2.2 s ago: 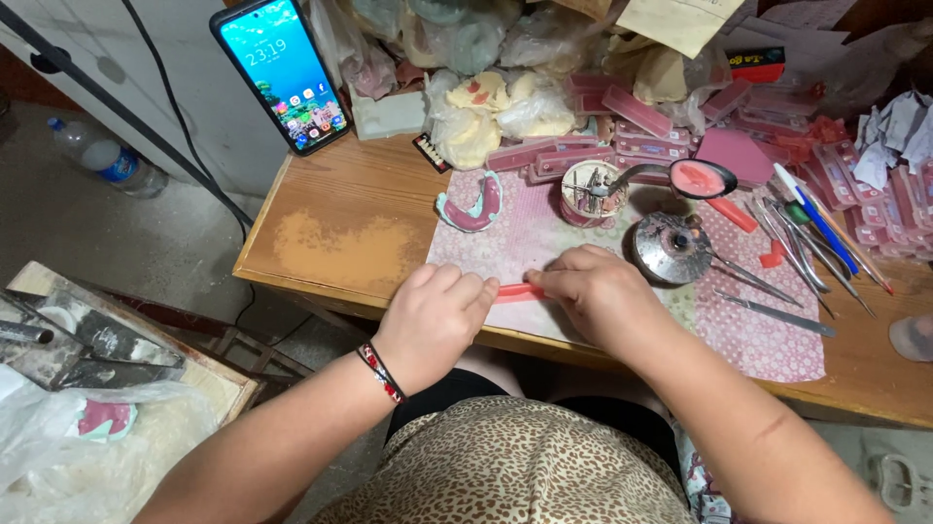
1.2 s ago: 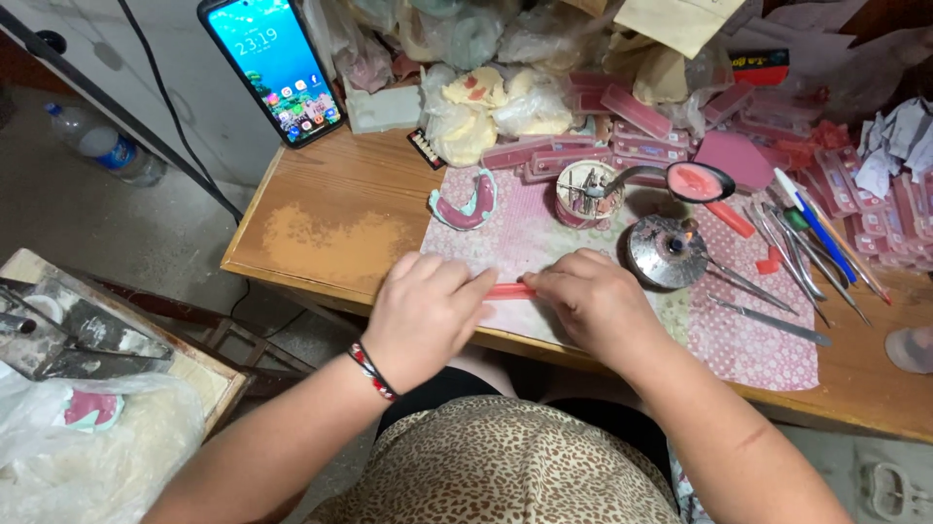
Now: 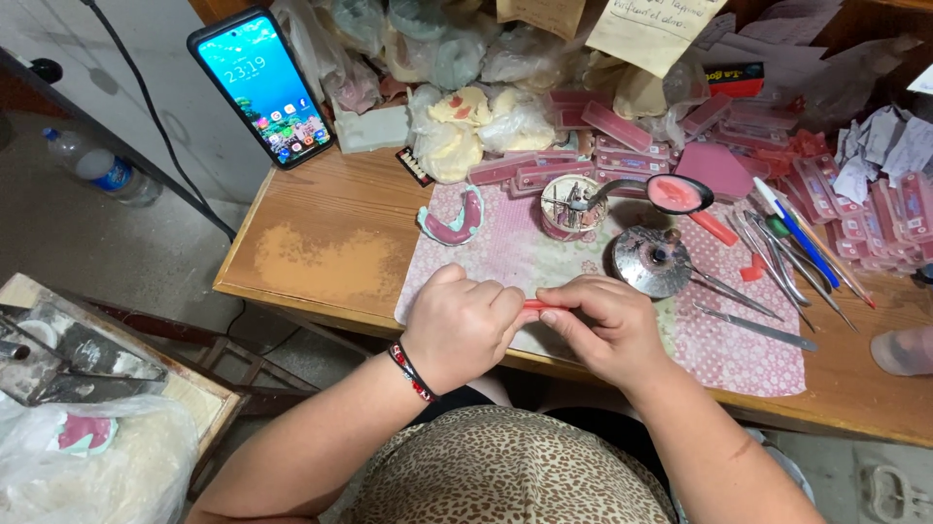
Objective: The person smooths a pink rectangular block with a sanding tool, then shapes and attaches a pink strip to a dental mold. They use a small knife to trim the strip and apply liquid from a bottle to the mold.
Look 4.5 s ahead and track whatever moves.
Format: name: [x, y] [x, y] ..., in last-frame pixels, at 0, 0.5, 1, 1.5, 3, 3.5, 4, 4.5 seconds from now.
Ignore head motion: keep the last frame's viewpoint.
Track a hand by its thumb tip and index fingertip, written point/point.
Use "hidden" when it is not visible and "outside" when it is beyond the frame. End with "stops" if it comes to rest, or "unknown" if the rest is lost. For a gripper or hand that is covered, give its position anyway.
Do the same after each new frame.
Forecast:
pink wax strip: [532, 306] [531, 304] [531, 309] [533, 313] [500, 315] [513, 324] [516, 335] [509, 337]
left hand: [532, 310]/[514, 300] [519, 320]/[505, 291] [527, 320]/[520, 297] [523, 323]/[507, 305] [502, 332]/[503, 283] [512, 337]/[511, 316] [508, 345]/[512, 320] [488, 346]/[492, 323]
right hand: [540, 312]/[538, 301] [541, 309]/[536, 298] [545, 309]/[539, 303] [531, 321]/[535, 305] [533, 323]/[525, 307] [524, 329]/[531, 317] [534, 339]/[554, 338] [533, 346]/[553, 339]

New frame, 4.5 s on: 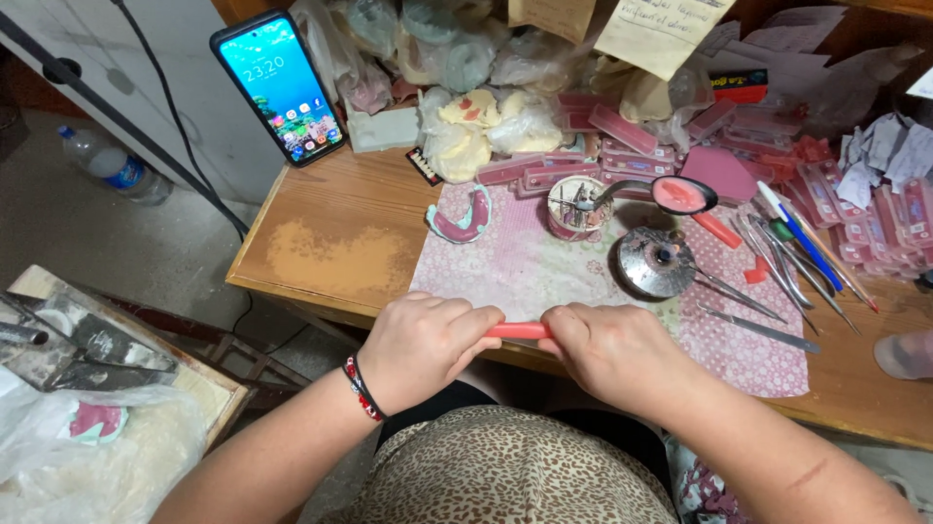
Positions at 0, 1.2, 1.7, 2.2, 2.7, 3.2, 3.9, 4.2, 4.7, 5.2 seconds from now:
pink wax strip: [518, 330] [525, 316] [531, 322] [536, 328] [538, 330] [537, 313] [525, 326] [580, 296] [529, 327] [574, 304]
left hand: [498, 338]/[501, 317] [518, 330]/[513, 291] [510, 333]/[505, 308] [503, 337]/[499, 316] [494, 340]/[490, 319] [490, 331]/[487, 307] [496, 335]/[499, 318] [442, 301]/[434, 268] [491, 334]/[490, 312] [428, 239]/[444, 193]
right hand: [542, 340]/[561, 334] [533, 331]/[543, 321] [545, 337]/[571, 328] [558, 342]/[575, 328] [572, 344]/[586, 326] [569, 329]/[573, 289] [563, 334]/[580, 322] [591, 310]/[629, 308] [555, 333]/[557, 314] [587, 323]/[580, 289]

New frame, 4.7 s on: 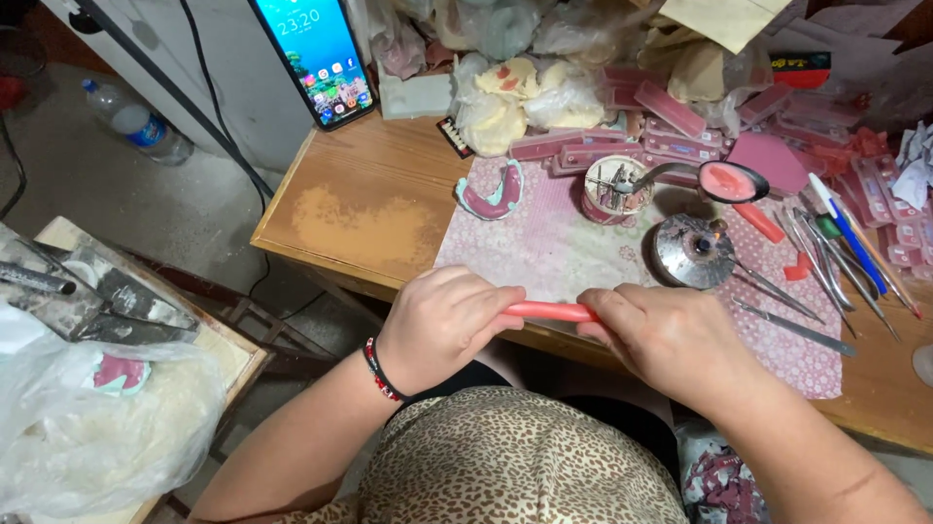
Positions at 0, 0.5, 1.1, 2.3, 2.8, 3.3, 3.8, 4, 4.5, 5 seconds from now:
pink wax strip: [561, 311] [608, 291] [610, 247] [535, 242] [537, 247] [541, 245] [538, 241] [538, 241] [541, 237] [547, 238]
teal and purple dental mold: [491, 195] [491, 195] [519, 255] [530, 260] stops
left hand: [523, 315]/[523, 293] [458, 214]/[479, 167] [516, 269]/[521, 248] [526, 248]/[528, 234] [528, 250]/[532, 231] [525, 250]/[531, 233] [529, 245]/[524, 232] [530, 244]/[527, 232] [531, 242]/[525, 232] [530, 241]/[519, 237]
right hand: [587, 319]/[589, 299] [621, 312]/[616, 276] [614, 272]/[615, 240] [571, 249]/[557, 239] [582, 265]/[573, 247] [578, 259]/[568, 244] [571, 262]/[569, 244] [571, 259]/[567, 239] [567, 258]/[563, 242] [575, 262]/[571, 237]

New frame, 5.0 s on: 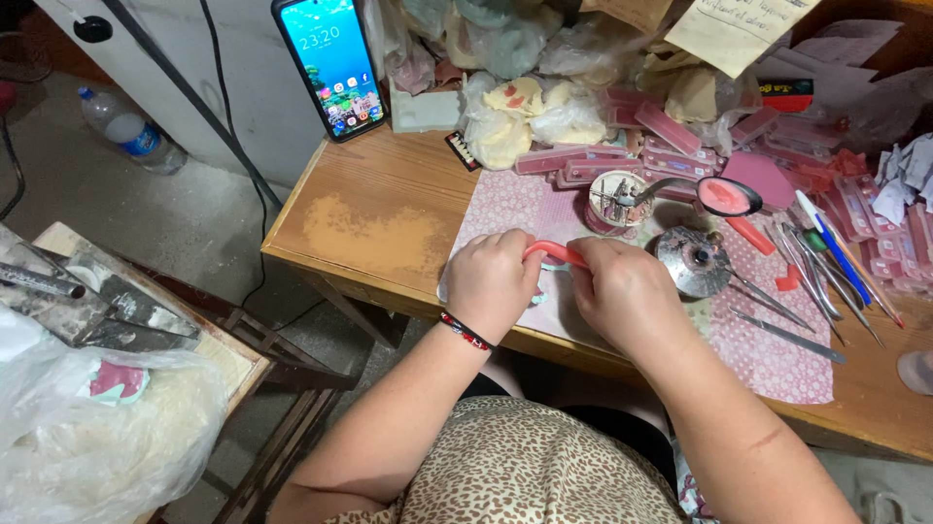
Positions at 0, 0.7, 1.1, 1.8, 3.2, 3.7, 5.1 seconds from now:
pink wax strip: [553, 249] [548, 251] [567, 286] [605, 313] [569, 292] [570, 292] [607, 298]
metal scalpel: [792, 338] [792, 338] [792, 338] [784, 332] [577, 313] [581, 314] [658, 280]
left hand: [537, 252]/[527, 248] [540, 269]/[534, 225] [539, 305]/[526, 217] [590, 322]/[586, 308] [557, 302]/[539, 305] [555, 303]/[539, 312] [595, 304]/[610, 279]
right hand: [580, 273]/[575, 249] [564, 270]/[576, 252] [590, 298]/[592, 290] [783, 342]/[789, 335] [593, 356]/[582, 321] [597, 353]/[583, 328] [609, 299]/[616, 280]

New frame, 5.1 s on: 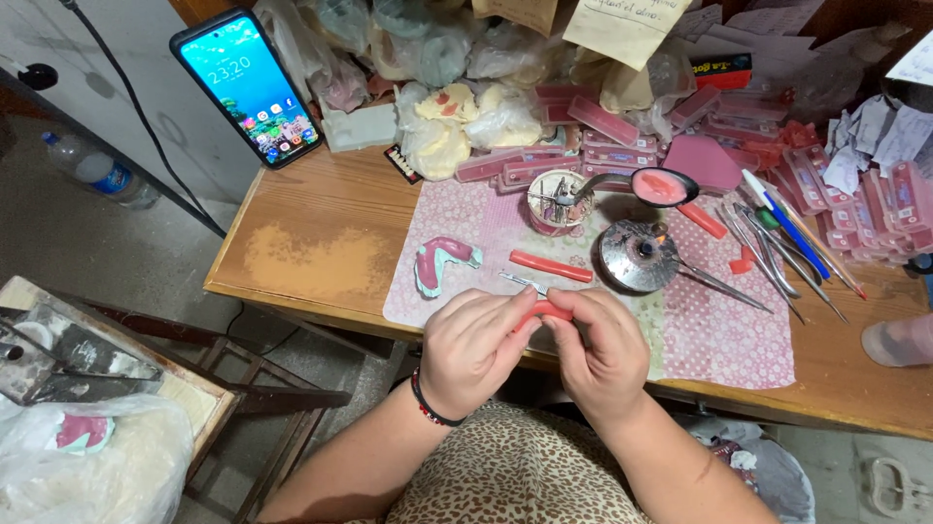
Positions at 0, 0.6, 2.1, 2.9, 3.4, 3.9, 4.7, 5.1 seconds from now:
pink wax strip: [542, 310] [542, 316] [678, 252] [575, 270] [491, 276] [496, 280] [498, 281] [492, 277]
teal and purple dental mold: [443, 263] [443, 263] [445, 272] [478, 301] [468, 302] [470, 304] [472, 306] [482, 305]
left hand: [530, 317]/[539, 292] [532, 320]/[534, 297] [454, 314]/[423, 237] [493, 362]/[461, 259] [499, 341]/[477, 265] [497, 337]/[480, 267] [492, 334]/[486, 264] [482, 283]/[481, 269]
right hand: [547, 310]/[551, 290] [546, 322]/[556, 303] [676, 272]/[704, 267] [574, 291]/[603, 281] [489, 287]/[504, 278] [493, 296]/[501, 275] [502, 295]/[504, 282] [502, 294]/[508, 282]

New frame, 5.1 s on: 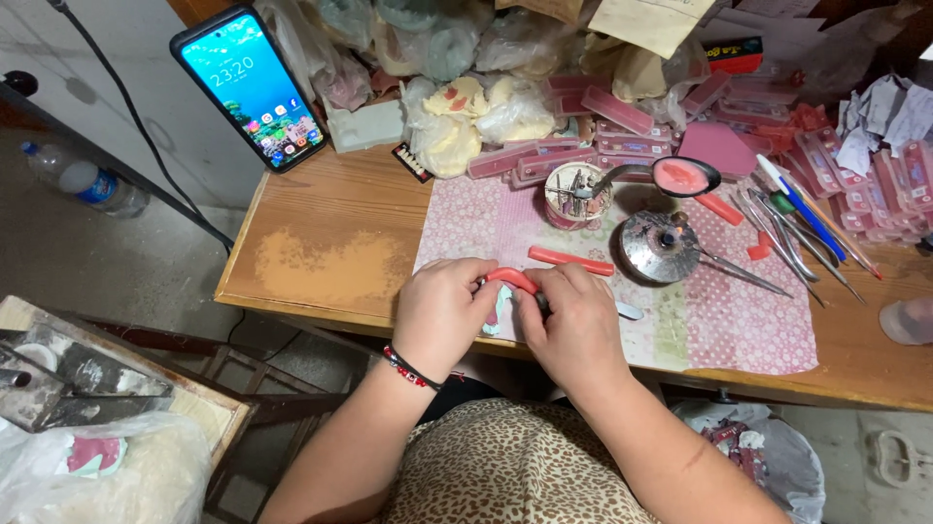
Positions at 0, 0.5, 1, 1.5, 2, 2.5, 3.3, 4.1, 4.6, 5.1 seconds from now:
pink wax strip: [509, 275] [510, 275] [508, 276] [507, 275] [509, 276] [507, 275] [480, 285] [452, 276] [451, 276] [452, 286]
pink wax strip piece: [570, 261] [570, 261] [570, 261] [570, 261] [570, 261] [570, 261] hidden [547, 262] [497, 283] [488, 291]
teal and purple dental mold: [500, 304] [502, 303] [500, 304] [501, 303] [502, 303] [503, 302] [488, 304] [469, 283] stops
left hand: [499, 281]/[497, 268] [495, 278]/[490, 277] [497, 280]/[493, 277] [496, 277]/[489, 278] [499, 278]/[496, 272] [497, 275]/[493, 274] [490, 350]/[492, 231] [490, 326]/[453, 233] [486, 323]/[457, 236] [484, 321]/[468, 264]
right hand: [520, 292]/[526, 279] [520, 290]/[529, 283] [507, 291]/[511, 268] [512, 285]/[509, 275] [524, 294]/[531, 282] [519, 292]/[533, 294] [522, 296]/[520, 238] [565, 273]/[558, 253] [509, 288]/[494, 273] [492, 290]/[486, 279]

